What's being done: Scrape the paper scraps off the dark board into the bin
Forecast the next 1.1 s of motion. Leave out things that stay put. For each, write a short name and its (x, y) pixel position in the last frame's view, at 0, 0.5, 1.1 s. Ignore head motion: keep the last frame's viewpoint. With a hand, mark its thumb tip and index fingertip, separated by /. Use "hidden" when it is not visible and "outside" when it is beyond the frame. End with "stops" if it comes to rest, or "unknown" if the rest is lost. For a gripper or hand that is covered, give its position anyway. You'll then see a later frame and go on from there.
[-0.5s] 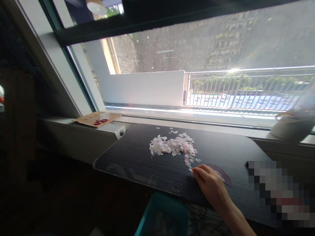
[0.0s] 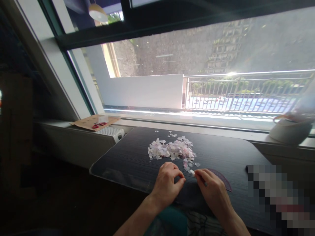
left hand: (183, 180)/(184, 181) (192, 175)/(191, 178) (179, 174)/(178, 179)

